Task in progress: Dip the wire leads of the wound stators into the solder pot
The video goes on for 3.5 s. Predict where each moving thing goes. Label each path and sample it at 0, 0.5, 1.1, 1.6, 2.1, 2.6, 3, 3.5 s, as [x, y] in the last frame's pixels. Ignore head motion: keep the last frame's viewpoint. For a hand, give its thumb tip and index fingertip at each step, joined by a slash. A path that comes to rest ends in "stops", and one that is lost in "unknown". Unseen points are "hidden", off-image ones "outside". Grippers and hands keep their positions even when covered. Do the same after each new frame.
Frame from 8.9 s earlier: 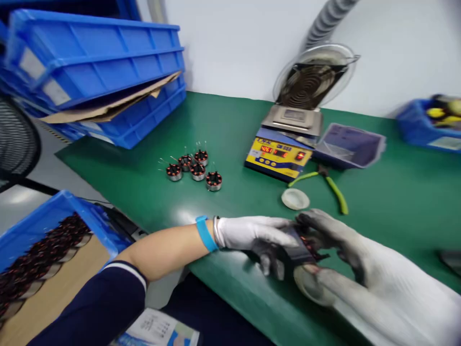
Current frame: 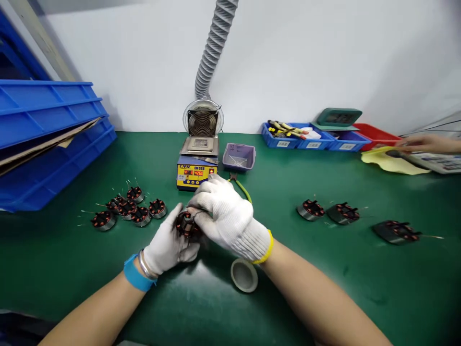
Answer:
wound stator with wire leads: [188, 225] [193, 220] [189, 213] [229, 193] [235, 200] stops
left hand: [181, 203]/[190, 215] [191, 213]/[195, 216] [194, 221]/[196, 209] [187, 215]/[188, 219] [190, 212]/[191, 217] [192, 210]/[193, 215] [193, 214]/[194, 218] [194, 217]/[195, 220]
right hand: [191, 208]/[193, 209] [194, 208]/[195, 211] [194, 226]/[184, 200] [227, 203]/[228, 184] [236, 208]/[234, 192] [237, 204]/[234, 187] stops

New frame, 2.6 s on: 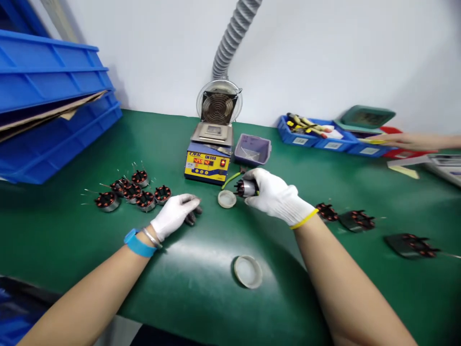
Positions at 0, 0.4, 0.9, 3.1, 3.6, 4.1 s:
wound stator with wire leads: [246, 188] [241, 194] [240, 192] hidden [151, 203] [148, 202]
left hand: [200, 200]/[199, 205] [200, 203]/[200, 208] [202, 207]/[201, 211] [207, 212]/[195, 196] [231, 263]/[226, 244] [217, 230]/[208, 208]

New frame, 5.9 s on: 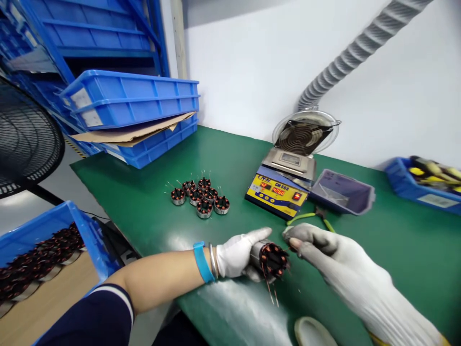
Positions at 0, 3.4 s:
wound stator with wire leads: [269, 259] [338, 237]
left hand: [270, 230]/[282, 263] [270, 232]/[264, 240]
right hand: [289, 238]/[289, 246] [330, 245]/[334, 223]

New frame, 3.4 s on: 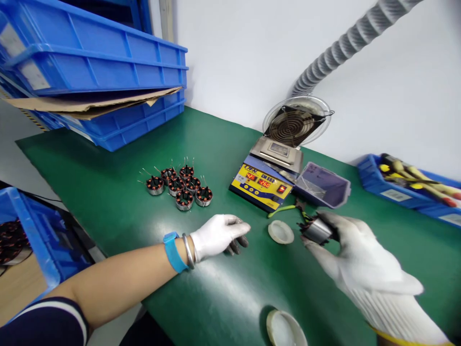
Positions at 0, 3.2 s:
wound stator with wire leads: [317, 230] [285, 192]
left hand: [252, 226]/[245, 234] [258, 290]/[255, 255]
right hand: [309, 238]/[315, 216] [267, 195]/[275, 178]

